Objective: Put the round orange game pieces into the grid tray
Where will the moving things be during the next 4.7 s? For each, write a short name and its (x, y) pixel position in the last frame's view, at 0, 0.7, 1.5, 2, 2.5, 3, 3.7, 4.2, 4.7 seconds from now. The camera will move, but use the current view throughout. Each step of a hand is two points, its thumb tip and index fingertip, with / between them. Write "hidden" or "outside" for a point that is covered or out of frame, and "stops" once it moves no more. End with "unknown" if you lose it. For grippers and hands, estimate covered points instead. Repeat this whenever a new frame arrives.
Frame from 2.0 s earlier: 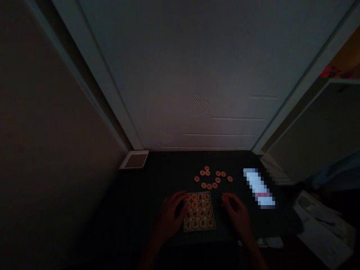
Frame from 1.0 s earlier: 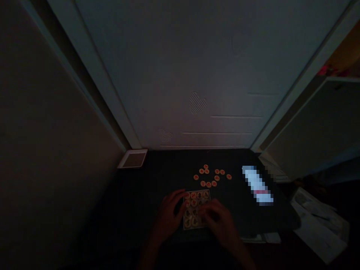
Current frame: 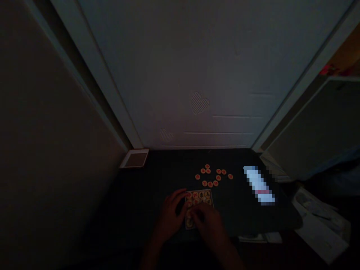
round orange game piece: (215, 183) (215, 183) (215, 183) (215, 183) (215, 183) (216, 183) (215, 186) (204, 185) (206, 186)
left hand: (186, 203)/(190, 195) (187, 207)/(190, 195) (182, 192)/(187, 186) (203, 176)/(206, 172) (210, 169)/(215, 167) (219, 187)/(214, 182) (216, 191)/(216, 185) (207, 190)/(207, 184) (208, 187)/(206, 184)
right hand: (193, 212)/(190, 213) (218, 201)/(215, 201) (215, 205)/(212, 203) (219, 202)/(215, 203) (234, 197)/(231, 197) (235, 197)/(231, 197) (232, 197)/(229, 197) (230, 197)/(226, 199) (214, 193)/(212, 188)

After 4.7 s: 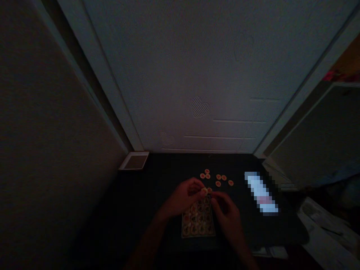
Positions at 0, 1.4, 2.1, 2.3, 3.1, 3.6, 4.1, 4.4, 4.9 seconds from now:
round orange game piece: (205, 192) (217, 196) (214, 202) (215, 202) (217, 197) (216, 202) (215, 201) (215, 200) (209, 205)
left hand: (207, 193)/(205, 190) (185, 191)/(187, 190) (183, 201)/(185, 196) (183, 201)/(185, 196) (183, 201)/(185, 197) (184, 200)/(186, 197) (184, 200)/(186, 197) (183, 201)/(186, 196) (207, 210)/(209, 202)
right hand: (213, 200)/(211, 195) (217, 199)/(215, 193) (213, 203)/(212, 202) (215, 202)/(213, 202) (216, 202)/(216, 193) (214, 202)/(214, 201) (217, 200)/(213, 198) (217, 200)/(213, 196) (210, 207)/(209, 203)

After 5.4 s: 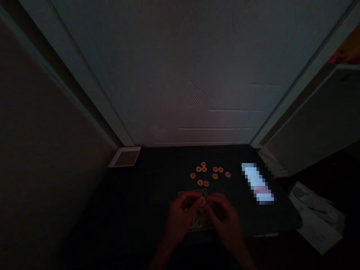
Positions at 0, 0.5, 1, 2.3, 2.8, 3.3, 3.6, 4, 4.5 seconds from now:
round orange game piece: (202, 201) (203, 200) (202, 201) (212, 202) (207, 198) (199, 196) stops
left hand: (202, 200)/(201, 199) (204, 203)/(206, 195) (203, 202)/(202, 200) (179, 194)/(181, 192) (177, 200)/(179, 195) (177, 200)/(181, 197) (178, 200)/(180, 197) (177, 201)/(180, 197) (178, 203)/(182, 194)
right hand: (206, 207)/(206, 202) (207, 205)/(205, 199) (204, 207)/(202, 201) (212, 203)/(212, 201) (207, 197)/(205, 196) (201, 195)/(197, 193) (201, 193)/(198, 191) (201, 194)/(200, 194) (200, 195)/(197, 196)

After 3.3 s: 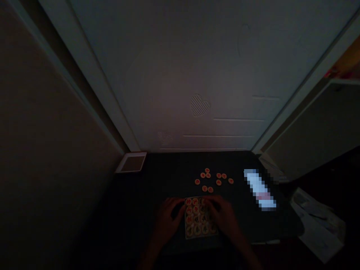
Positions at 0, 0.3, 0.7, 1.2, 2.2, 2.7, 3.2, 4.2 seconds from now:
left hand: (184, 206)/(187, 202) (184, 206)/(186, 202) (184, 206)/(186, 202) (184, 209)/(188, 199) (184, 208)/(188, 201) (184, 208)/(188, 201) (184, 208)/(188, 201) (195, 210)/(199, 204)
right hand: (207, 201)/(203, 199) (207, 199)/(204, 197) (207, 199)/(205, 200) (206, 201)/(203, 201) (205, 200)/(204, 200) (205, 201)/(203, 201) (203, 202)/(203, 202) (211, 207)/(208, 205)

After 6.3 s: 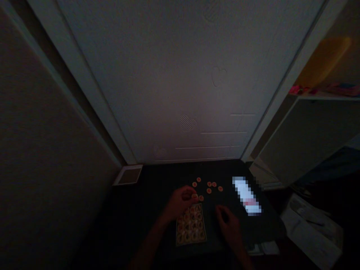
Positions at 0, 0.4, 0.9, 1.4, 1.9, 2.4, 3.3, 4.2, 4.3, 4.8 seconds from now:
round orange game piece: (195, 197) (194, 206) (197, 210) (198, 213) (200, 211) (200, 212) (209, 211) (208, 215) (208, 215) (206, 212)
left hand: (199, 199)/(196, 195) (195, 205)/(192, 205) (197, 209)/(196, 208) (198, 209)/(195, 212) (200, 212)/(200, 209) (199, 210)/(197, 212) (181, 208)/(182, 207) (177, 218)/(180, 212) stops
right hand: (217, 209)/(215, 209) (210, 212)/(207, 210) (200, 216)/(198, 208) (200, 220)/(198, 209) (203, 218)/(201, 207) (202, 221)/(199, 208) (209, 214)/(208, 207) (206, 215)/(207, 215) (206, 214)/(206, 214) (206, 216)/(206, 210)

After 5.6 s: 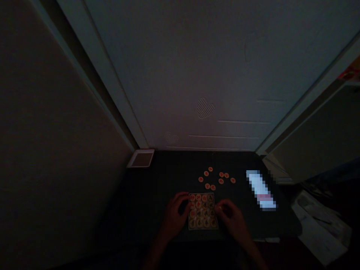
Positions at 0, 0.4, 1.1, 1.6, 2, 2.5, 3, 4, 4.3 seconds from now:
round orange game piece: (218, 208) (205, 216) (196, 220) (194, 223) stops
left hand: (189, 204)/(192, 199) (187, 213)/(190, 208) (190, 228)/(192, 219) (190, 230)/(192, 221) (190, 229)/(192, 222) (190, 217)/(189, 213) (187, 209)/(186, 206) (208, 182)/(212, 176) (203, 186)/(204, 181)
right hand: (216, 208)/(216, 208) (204, 218)/(203, 218) (200, 220)/(197, 220) (201, 220)/(196, 220) (198, 223)/(194, 223) (214, 207)/(211, 206) (220, 207)/(217, 204) (232, 199)/(228, 197) (232, 199)/(228, 198)

